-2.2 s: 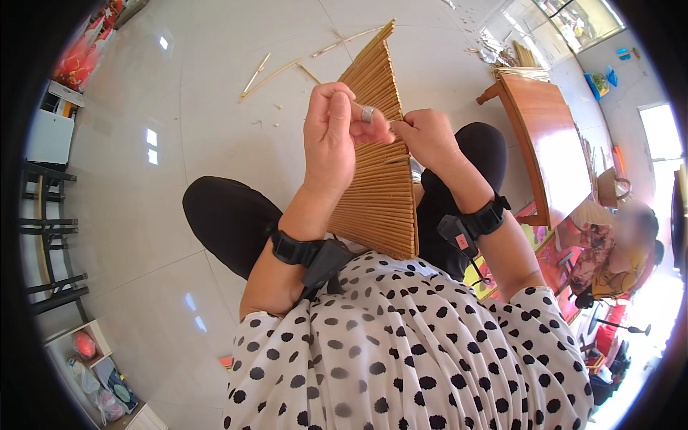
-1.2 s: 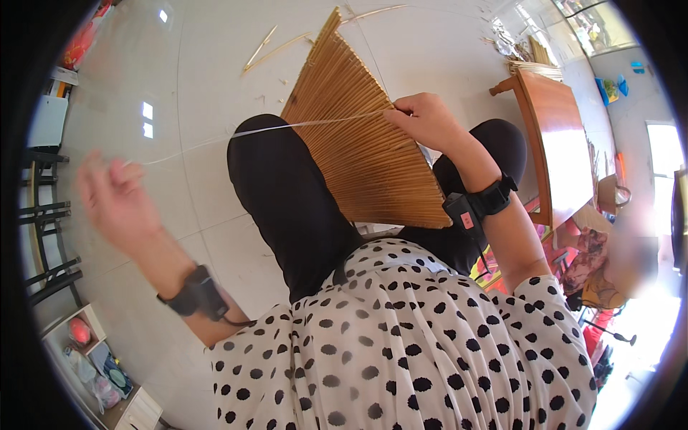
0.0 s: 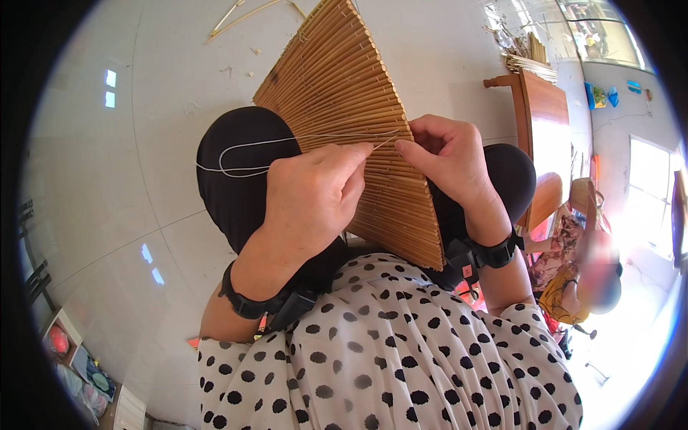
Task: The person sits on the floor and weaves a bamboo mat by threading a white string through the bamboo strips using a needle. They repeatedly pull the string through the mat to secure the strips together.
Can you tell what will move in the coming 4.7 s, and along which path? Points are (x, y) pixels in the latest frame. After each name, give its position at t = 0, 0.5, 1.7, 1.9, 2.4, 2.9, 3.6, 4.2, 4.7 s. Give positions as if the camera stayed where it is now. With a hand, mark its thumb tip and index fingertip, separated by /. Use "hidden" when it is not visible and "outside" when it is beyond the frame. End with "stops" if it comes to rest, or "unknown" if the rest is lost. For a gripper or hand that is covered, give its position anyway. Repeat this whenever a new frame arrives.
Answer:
bamboo mat: (353, 124) (352, 123) (338, 123) (338, 120) (331, 121) (333, 122) (372, 144) (444, 137) (423, 168)
white string: (231, 148) (232, 149) (252, 157) (251, 155) (225, 161) (216, 180) (320, 133) hidden hidden
sewing needle: (384, 142) (384, 143) (318, 157) (318, 157) (311, 162) (323, 147) hidden hidden hidden
left hand: (354, 163)/(368, 145) (355, 164)/(370, 147) (296, 170)/(304, 158) (297, 168)/(306, 155) (301, 166)/(302, 160) (326, 149)/(317, 140) (284, 56)/(282, 43) (354, 202)/(358, 192) (406, 248)/(404, 219)
right hand: (395, 145)/(403, 139) (396, 147)/(401, 139) (354, 175)/(353, 150) (354, 175)/(353, 151) (344, 178)/(340, 153) (348, 172)/(346, 150) (471, 179)/(462, 164) (396, 133)/(389, 163) (417, 163)/(413, 186)

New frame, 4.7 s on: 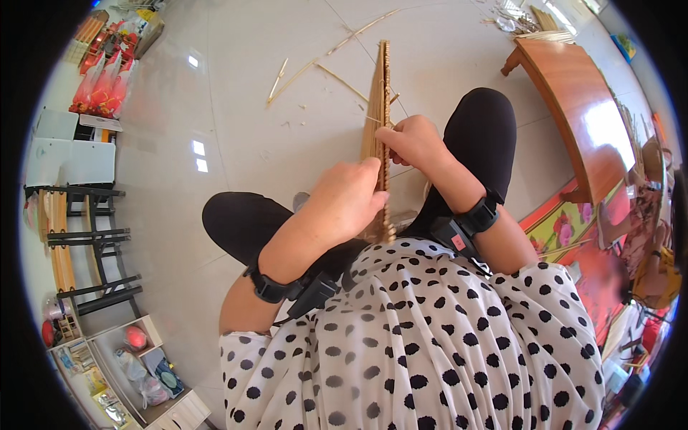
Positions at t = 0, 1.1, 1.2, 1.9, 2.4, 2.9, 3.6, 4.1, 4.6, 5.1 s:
bamboo mat: (381, 134) (378, 146) (377, 146) (368, 142) (356, 143) (357, 127) (353, 125) (353, 125) (350, 125) (334, 129)
white string: hidden (359, 100) (367, 111) (259, 137) (306, 142) (369, 128) (371, 130) (367, 130) (351, 134) (340, 142)
sewing needle: hidden (323, 100) (335, 101) (117, 156) (215, 130) (358, 122) (359, 125) (357, 124) (355, 125) (332, 133)
left hand: (380, 195)/(376, 174) (313, 99)/(322, 101) (319, 96)/(328, 95) (117, 160)/(121, 154) (243, 143)/(247, 132) (343, 141)/(347, 129) (343, 145)/(346, 132) (340, 140)/(345, 129) (339, 143)/(344, 130) (316, 146)/(320, 137)
right hand: (380, 134)/(394, 156) (397, 129)/(413, 147) (392, 130)/(410, 147) (385, 126)/(404, 141) (379, 136)/(395, 137) (386, 139)/(388, 130) (381, 142)/(386, 132) (382, 143)/(385, 130) (378, 142)/(381, 128) (349, 145)/(350, 130)

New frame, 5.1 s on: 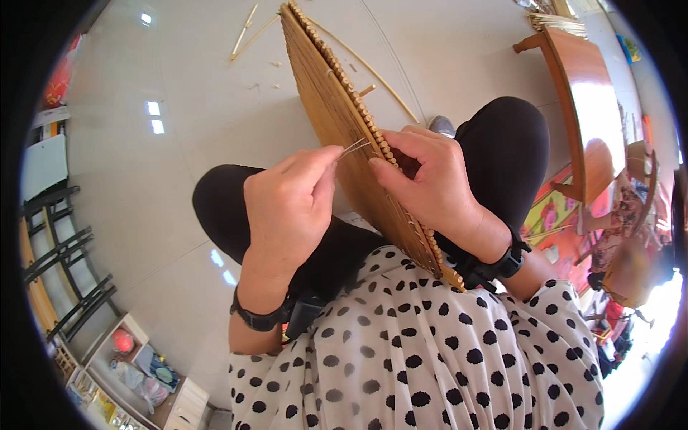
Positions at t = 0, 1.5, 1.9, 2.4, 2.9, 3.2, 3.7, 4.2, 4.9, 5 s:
bamboo mat: (353, 134) (322, 127) (324, 129) (324, 134) (209, 79) (210, 108) (351, 177) (386, 142) (363, 151) (364, 150)
sewing needle: (354, 145) (288, 181) (293, 174) hidden hidden hidden hidden hidden hidden hidden
left hand: (329, 165)/(336, 151) (274, 184)/(275, 174) (287, 173)/(286, 171) (374, 261)/(335, 202) (112, 74)/(101, 54) unknown
right hand: (377, 163)/(377, 137) (315, 204)/(312, 151) (318, 202)/(314, 152) (317, 126)/(321, 102) (430, 35)/(438, 4) (477, 54)/(464, 27) (451, 157)/(453, 148) (457, 116)/(465, 135) (464, 117)/(463, 136) (464, 118)/(463, 138)

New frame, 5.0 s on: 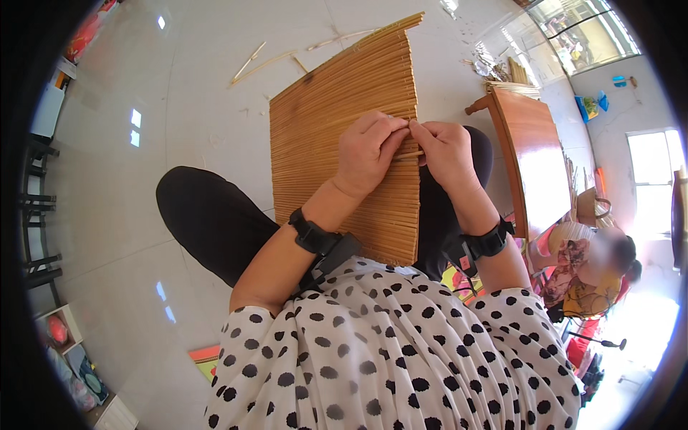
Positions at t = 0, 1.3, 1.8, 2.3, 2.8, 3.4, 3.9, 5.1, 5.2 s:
bamboo mat: (339, 140) (357, 157) (336, 159) (330, 144) (331, 125) (331, 125) (333, 131) stops
white string: hidden (383, 113) (226, 162) (248, 156) (281, 155) stops
sewing needle: hidden (363, 107) (345, 124) (332, 136) (365, 134) (364, 132) (365, 133) (373, 139) (373, 139)
left hand: (400, 130)/(401, 123) (353, 102)/(351, 103) (49, 221)/(54, 204) (332, 138)/(333, 135) (361, 143)/(357, 141) (361, 146)/(356, 145) (359, 147)/(354, 149) (369, 157)/(362, 154) (369, 157)/(363, 154)
right hand: (411, 122)/(410, 141) (398, 117)/(404, 139) (368, 120)/(382, 138) (361, 127)/(372, 136) (376, 128)/(377, 140) (375, 154)/(368, 130) (385, 141)/(372, 136) (378, 153)/(379, 142) (378, 152)/(379, 142)

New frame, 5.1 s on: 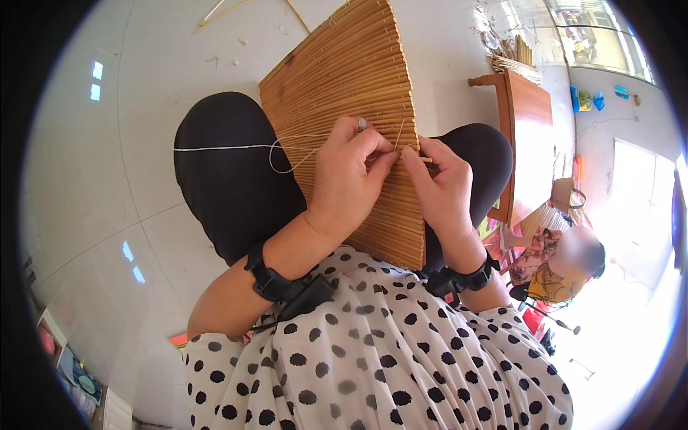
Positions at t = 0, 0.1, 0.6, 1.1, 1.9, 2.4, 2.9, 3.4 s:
bamboo mat: (349, 116) (349, 115) (350, 135) (336, 108) (352, 129) (342, 122) stops
white string: (273, 147) (273, 147) (281, 144) (385, 120) stops
sewing needle: (399, 134) (399, 134) (258, 58) (389, 107) (363, 104) (383, 145) stops
left hand: (391, 156)/(383, 152) (390, 156)/(384, 151) (270, 93)/(271, 84) (375, 133)/(373, 118) (361, 132)/(358, 131) (376, 148)/(370, 150) (373, 145)/(366, 148) (379, 148)/(371, 151)

